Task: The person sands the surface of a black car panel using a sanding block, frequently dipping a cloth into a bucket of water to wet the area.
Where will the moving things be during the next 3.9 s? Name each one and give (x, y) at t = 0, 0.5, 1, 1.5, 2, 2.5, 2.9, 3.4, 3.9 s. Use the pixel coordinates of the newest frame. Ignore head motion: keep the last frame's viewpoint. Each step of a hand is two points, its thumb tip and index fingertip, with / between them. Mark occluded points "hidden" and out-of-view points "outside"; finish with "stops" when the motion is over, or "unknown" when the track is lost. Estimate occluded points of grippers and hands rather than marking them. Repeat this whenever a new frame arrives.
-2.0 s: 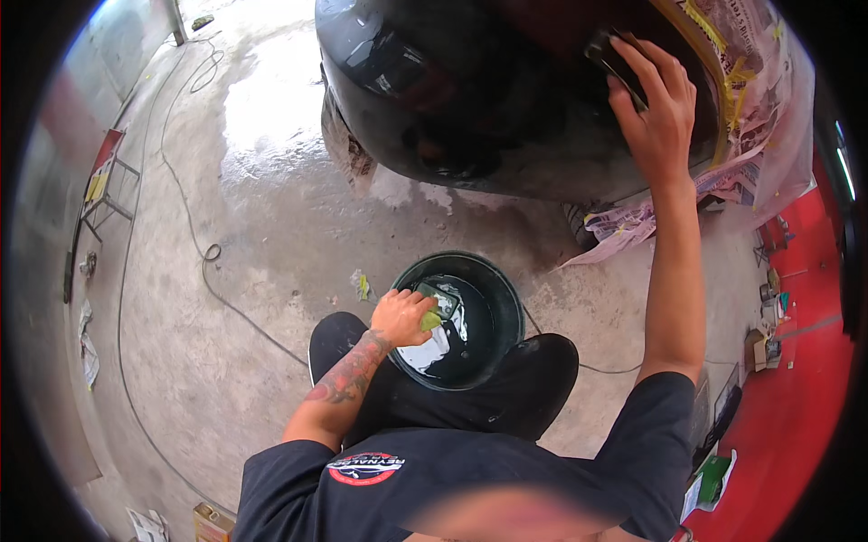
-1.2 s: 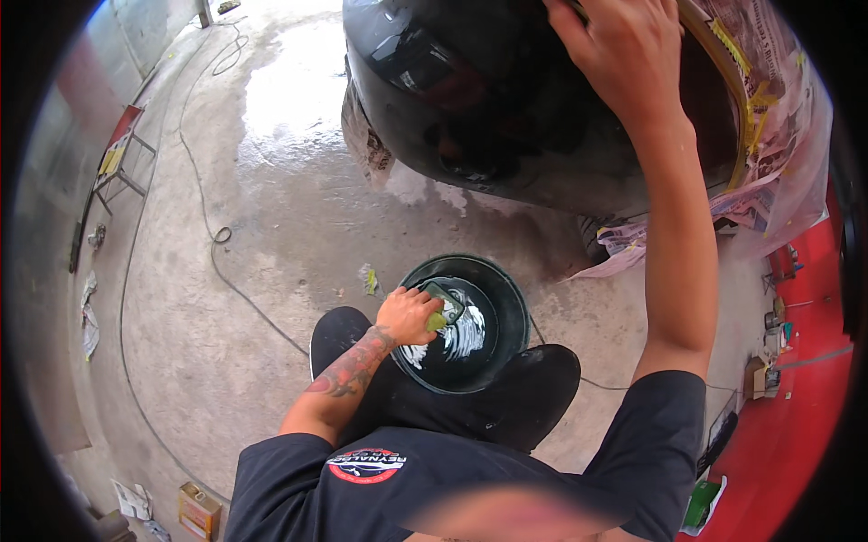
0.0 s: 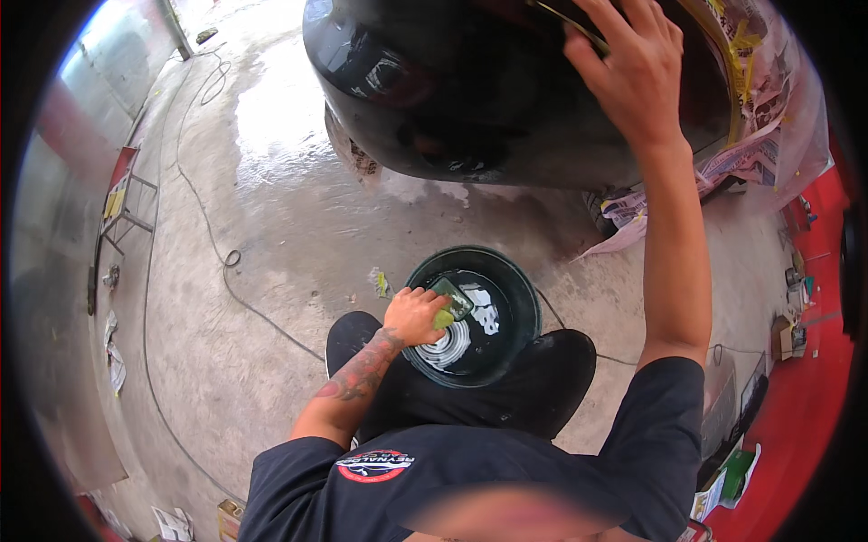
grey and yellow sandpaper sheet: (572, 22) (538, 10) (690, 129) (689, 124) (668, 96) (672, 98) (614, 34) outside outside
black sanding block: (575, 19) (655, 83) (692, 125) (690, 121) (670, 95) (673, 96) (616, 32) outside outside
right hand: (586, 30)/outside (545, 4)/outside (684, 133)/(699, 111) (683, 129)/(693, 103) (658, 99)/(661, 61) (673, 114)/(682, 81) (621, 49)/(614, 4) outside outside

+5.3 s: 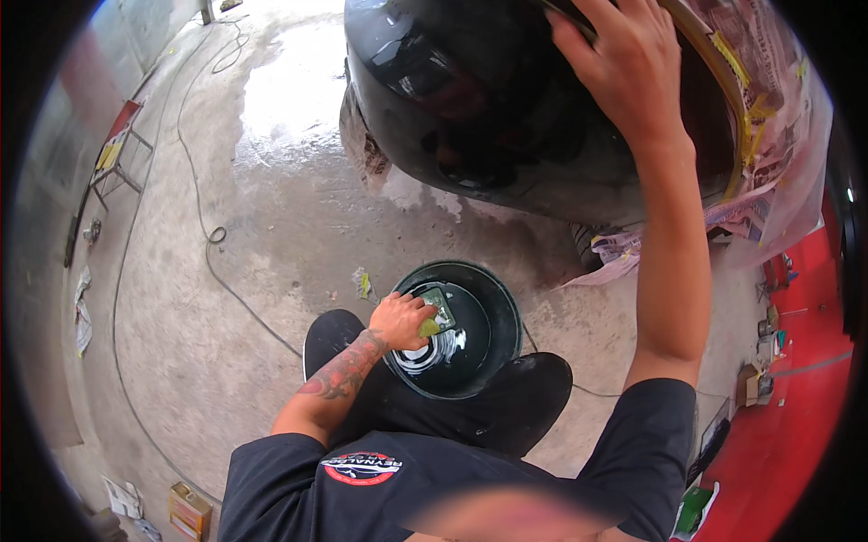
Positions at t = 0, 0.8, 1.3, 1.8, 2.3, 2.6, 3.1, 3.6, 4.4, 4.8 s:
yellow-green cloth: (429, 327) (422, 325) (426, 322) (412, 317) (410, 325) (414, 322) (415, 319) (417, 318) (408, 322) (403, 324)
grey and yellow sandpaper sheet: (570, 16) (685, 165) (467, 319) (422, 292) (426, 310) (431, 309) (434, 306) (434, 306) (426, 300) (425, 297)
black sanding block: (572, 14) (687, 162) (476, 320) (428, 297) (428, 315) (433, 313) (435, 309) (433, 308) stops
green sanding block: (435, 309) (435, 309) (435, 309) (435, 309) (474, 288) (500, 274) (686, 216) (602, 249) (459, 298) (459, 294)
left hand: (423, 333)/(433, 308) (418, 333)/(430, 308) (438, 335)/(434, 303) (425, 306)/(417, 294) (426, 328)/(412, 308) (430, 326)/(418, 306) (430, 327)/(414, 308) (429, 327)/(411, 310) (426, 319)/(411, 302) (423, 314)/(414, 301)
right hand: (571, 17)/outside (676, 168)/(693, 146) (467, 306)/(474, 278) (443, 272)/(433, 254) (445, 312)/(444, 304) (499, 286)/(500, 270) (677, 215)/(694, 206) outside (468, 300)/(459, 282) (466, 299)/(458, 279)

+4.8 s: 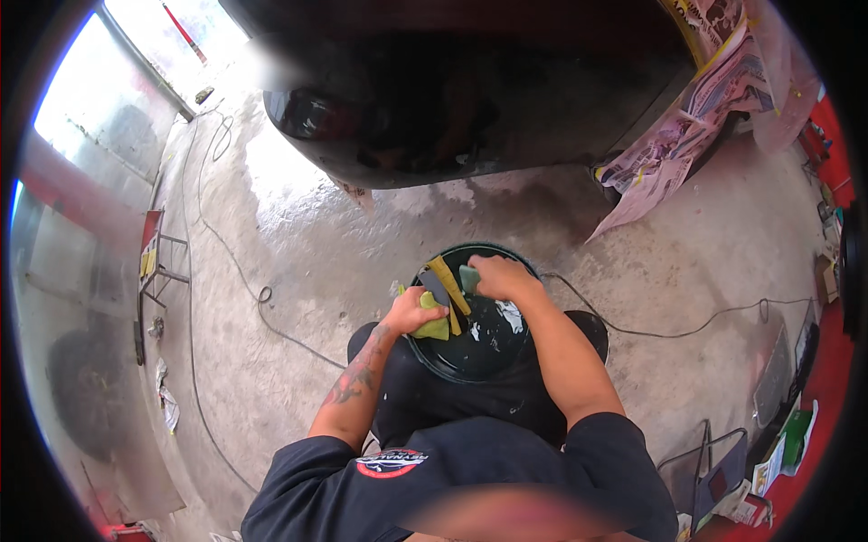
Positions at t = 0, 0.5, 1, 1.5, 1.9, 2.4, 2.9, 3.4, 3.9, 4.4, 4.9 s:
yellow-green cloth: (431, 321) (442, 326) (437, 339) (441, 330) (453, 328) (446, 321) (429, 325) (460, 344) (464, 337) (675, 89) (532, 82)
grey and yellow sandpaper sheet: (445, 290) (446, 290) (439, 300) (432, 288) (425, 284) (430, 272) (432, 284) (447, 238) (509, 207) (656, 225) (616, 123)
black sanding block: (450, 298) (455, 293) (482, 309) hidden hidden hidden hidden hidden hidden hidden hidden
green sanding block: (469, 278) (463, 278) (483, 287) (436, 262) (426, 270) (430, 281) (420, 282) (446, 233) (531, 204) (668, 227) (638, 127)
left hand: (445, 307)/(438, 297) (459, 290)/(450, 302) (437, 307)/(443, 303) (439, 297)/(437, 288) (451, 297)/(443, 275) (435, 283)/(405, 251) (428, 295)/(425, 266) (474, 345)/(462, 318) (465, 340)/(474, 323) (667, 88)/(679, 70) (542, 120)/(556, 109)
right hand: (483, 279)/(473, 263) (458, 291)/(460, 285) (488, 291)/(485, 287) (445, 269)/(434, 242) (438, 278)/(429, 251) (437, 305)/(426, 264) (437, 305)/(425, 270) (458, 258)/(444, 223) (526, 194)/(509, 172) (691, 228)/(677, 204) (595, 119)/(626, 112)

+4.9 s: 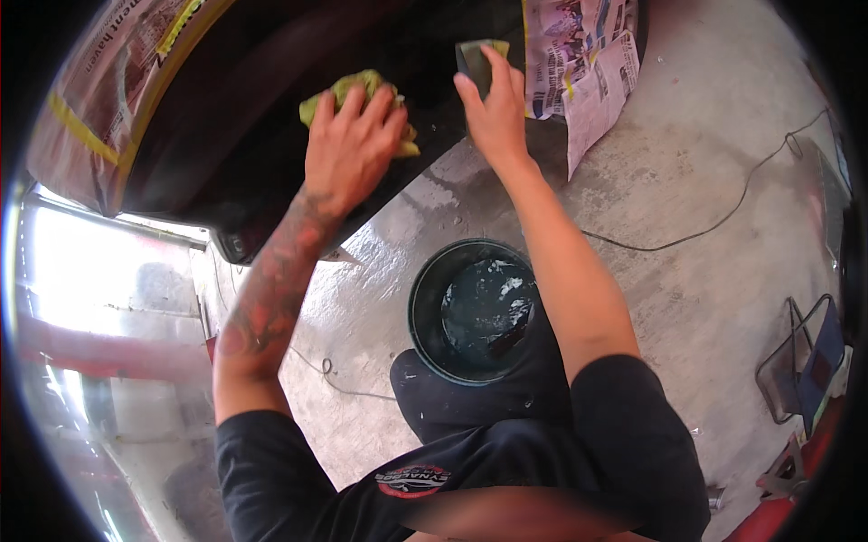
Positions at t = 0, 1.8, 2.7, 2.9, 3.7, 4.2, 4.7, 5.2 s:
yellow-green cloth: (358, 103) (463, 336) stops
grey and yellow sandpaper sheet: (480, 65) (439, 79) (414, 53) outside outside outside (487, 15) outside
green sanding block: (481, 58) (439, 72) (412, 47) hidden hidden hidden (493, 10) outside
left hand: (392, 125)/(398, 105) (458, 339)/(459, 317) stops
right hand: (456, 78)/(483, 46) (423, 84)/(440, 57) (404, 56)/(423, 25) (448, 5)/outside outside outside (466, 4)/outside outside

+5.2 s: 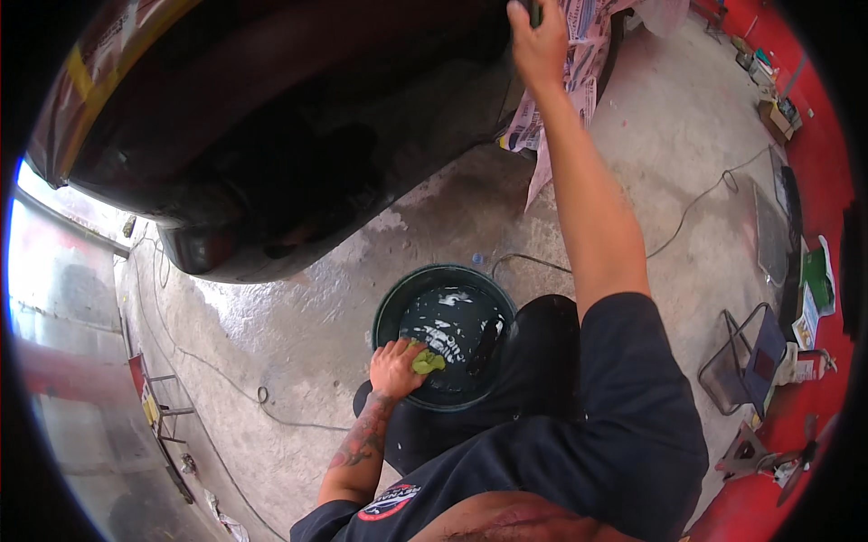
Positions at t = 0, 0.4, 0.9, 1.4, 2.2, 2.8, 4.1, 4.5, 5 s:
grey and yellow sandpaper sheet: (529, 16) (542, 5) (504, 22) (504, 20) (515, 41) (505, 99) (476, 70) (478, 48) (479, 42)
green sanding block: (534, 14) (543, 4) outside hidden hidden (509, 95) (477, 63) (483, 46) hidden
right hand: (515, 2)/outside outside outside (484, 29)/(508, 10) (494, 41)/(519, 29) (489, 91)/(514, 73) (452, 74)/(481, 50) (452, 52)/(484, 35) (457, 46)/(487, 34)

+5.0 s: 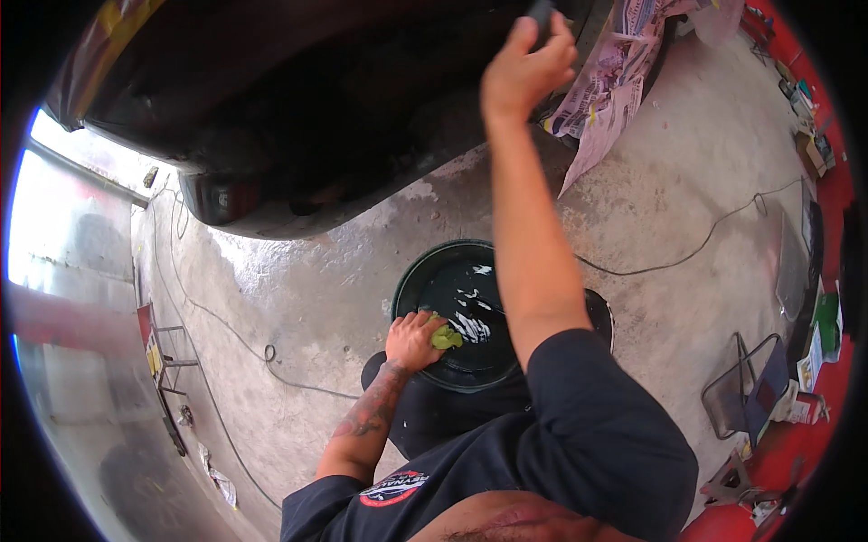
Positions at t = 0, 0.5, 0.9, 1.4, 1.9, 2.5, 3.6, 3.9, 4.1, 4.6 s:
yellow-green cloth: (445, 336) (445, 337) (445, 339) (449, 336) (448, 336) (447, 336) (444, 339) (439, 339) (423, 349) hidden
grey and yellow sandpaper sheet: (541, 19) (504, 29) (432, 31) (570, 21) (551, 24) (548, 17) (445, 89) (496, 93) (445, 134) (452, 122)
green sanding block: hidden hidden hidden hidden hidden hidden (447, 83) (448, 110) (448, 130) (456, 119)
left hand: (441, 341)/(444, 319) (441, 343)/(443, 319) (441, 342)/(444, 319) (445, 341)/(446, 318) (445, 341)/(447, 316) (445, 341)/(446, 317) (440, 342)/(441, 320) (439, 340)/(437, 321) (430, 345)/(426, 327) (403, 337)/(406, 322)
right hand: (519, 20)/(550, 12) (464, 22)/outside (408, 38)/outside (535, 6)/outside outside (514, 5)/outside (428, 101)/(460, 74) (479, 86)/(514, 72) (417, 137)/(458, 117) (418, 126)/(460, 111)

